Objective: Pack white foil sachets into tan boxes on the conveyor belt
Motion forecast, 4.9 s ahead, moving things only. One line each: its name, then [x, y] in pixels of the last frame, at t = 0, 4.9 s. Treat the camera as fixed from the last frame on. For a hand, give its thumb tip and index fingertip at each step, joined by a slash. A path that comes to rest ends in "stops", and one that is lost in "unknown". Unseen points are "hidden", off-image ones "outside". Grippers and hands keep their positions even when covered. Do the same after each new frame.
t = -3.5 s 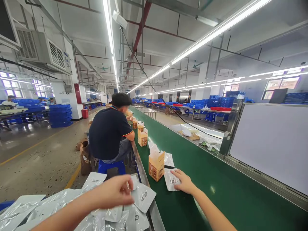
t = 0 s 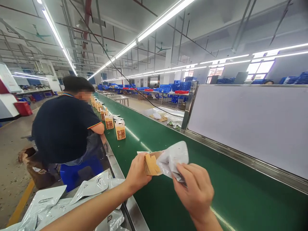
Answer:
left hand: [149, 171]/[149, 155] [159, 185]/[148, 160]
right hand: [180, 169]/[178, 167] outside

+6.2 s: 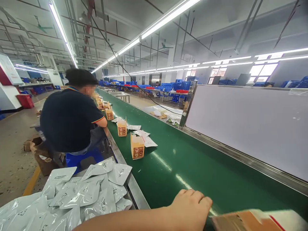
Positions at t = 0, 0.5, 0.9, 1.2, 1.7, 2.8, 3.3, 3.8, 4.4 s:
tan box: [137, 148] [137, 148] [146, 147] [155, 141] [184, 158] hidden hidden hidden hidden
white foil sachet: [150, 142] [150, 142] [154, 139] [163, 141] [211, 154] hidden hidden hidden hidden
tan box: [122, 128] [122, 128] [122, 128] [122, 128] [122, 128] [122, 128] [142, 146] [153, 146] [171, 162]
white foil sachet: [141, 133] [141, 133] [141, 133] [141, 133] [141, 133] [141, 133] [141, 133] [172, 147] [200, 158]
left hand: outside/[208, 202] [134, 163]/[127, 144] [146, 160]/[143, 147] [143, 159]/[148, 145] [163, 165]/[167, 150] [178, 213]/[185, 190] [137, 153]/[133, 137] [145, 162]/[148, 150] [156, 171]/[160, 156]

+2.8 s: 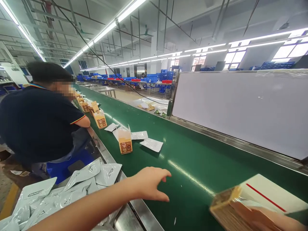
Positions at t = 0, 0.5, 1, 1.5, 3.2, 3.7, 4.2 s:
tan box: [125, 141] [129, 145] [141, 147] [155, 158] hidden hidden hidden
white foil sachet: [152, 144] [152, 144] [160, 144] [178, 155] hidden hidden hidden
tan box: [100, 120] [100, 120] [100, 120] [100, 120] [100, 120] [117, 137] [132, 135]
white foil sachet: [139, 135] [139, 135] [139, 135] [139, 135] [139, 135] [175, 159] [182, 138]
left hand: [168, 203]/[174, 178] [125, 151]/[119, 135] [134, 159]/[136, 145] [146, 165]/[149, 150] [122, 158]/[119, 154] [117, 145]/[107, 135] [128, 148]/[128, 134]

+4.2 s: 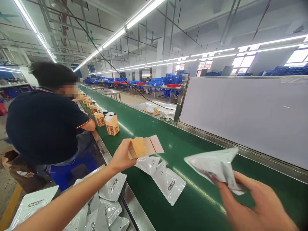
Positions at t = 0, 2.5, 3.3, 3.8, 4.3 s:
tan box: [112, 124] [157, 151] [185, 177] [201, 185] [254, 225]
white foil sachet: [169, 184] [220, 178] [193, 182] hidden hidden
left hand: [135, 158]/[135, 143] [147, 160]/[147, 146] [167, 177]/[172, 165] [176, 184]/[180, 173] [194, 215]/[189, 178]
right hand: [219, 178]/[223, 175] [231, 189]/[240, 174] [200, 189]/[200, 175] [184, 184]/[187, 176] outside/[226, 219]

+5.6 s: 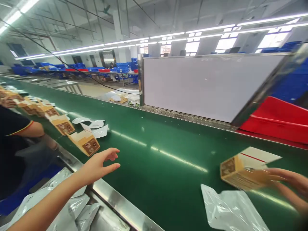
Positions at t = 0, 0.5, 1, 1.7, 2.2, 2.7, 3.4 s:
tan box: [86, 143] [92, 148] [123, 153] [144, 160] hidden hidden hidden
white foil sachet: [231, 210] [183, 169] [157, 147] hidden hidden hidden hidden
tan box: [63, 125] [63, 125] [63, 125] [63, 125] [63, 125] [63, 125] [98, 141]
white foil sachet: [100, 132] [100, 132] [100, 132] [100, 132] [100, 132] [100, 132] [137, 137]
left hand: [120, 164]/[119, 154] [93, 155]/[76, 144] [116, 166]/[116, 148] [135, 173]/[136, 152] [125, 177]/[126, 165] [86, 144]/[67, 138] [106, 156]/[103, 139]

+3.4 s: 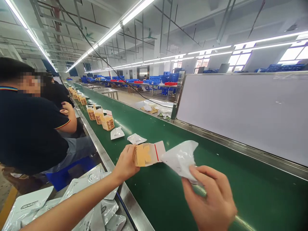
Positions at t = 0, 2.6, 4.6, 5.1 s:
tan box: [107, 121] [155, 150] hidden hidden
white foil sachet: [137, 139] [207, 171] hidden hidden
tan box: [99, 116] [99, 116] [99, 116] [122, 140]
white foil sachet: [117, 133] [117, 133] [117, 133] [144, 142]
left hand: [138, 165]/[138, 147] [142, 160]/[145, 144] [147, 210]/[158, 206] [124, 148]/[113, 136]
right hand: [189, 174]/[188, 172] [219, 177]/[223, 167] unknown

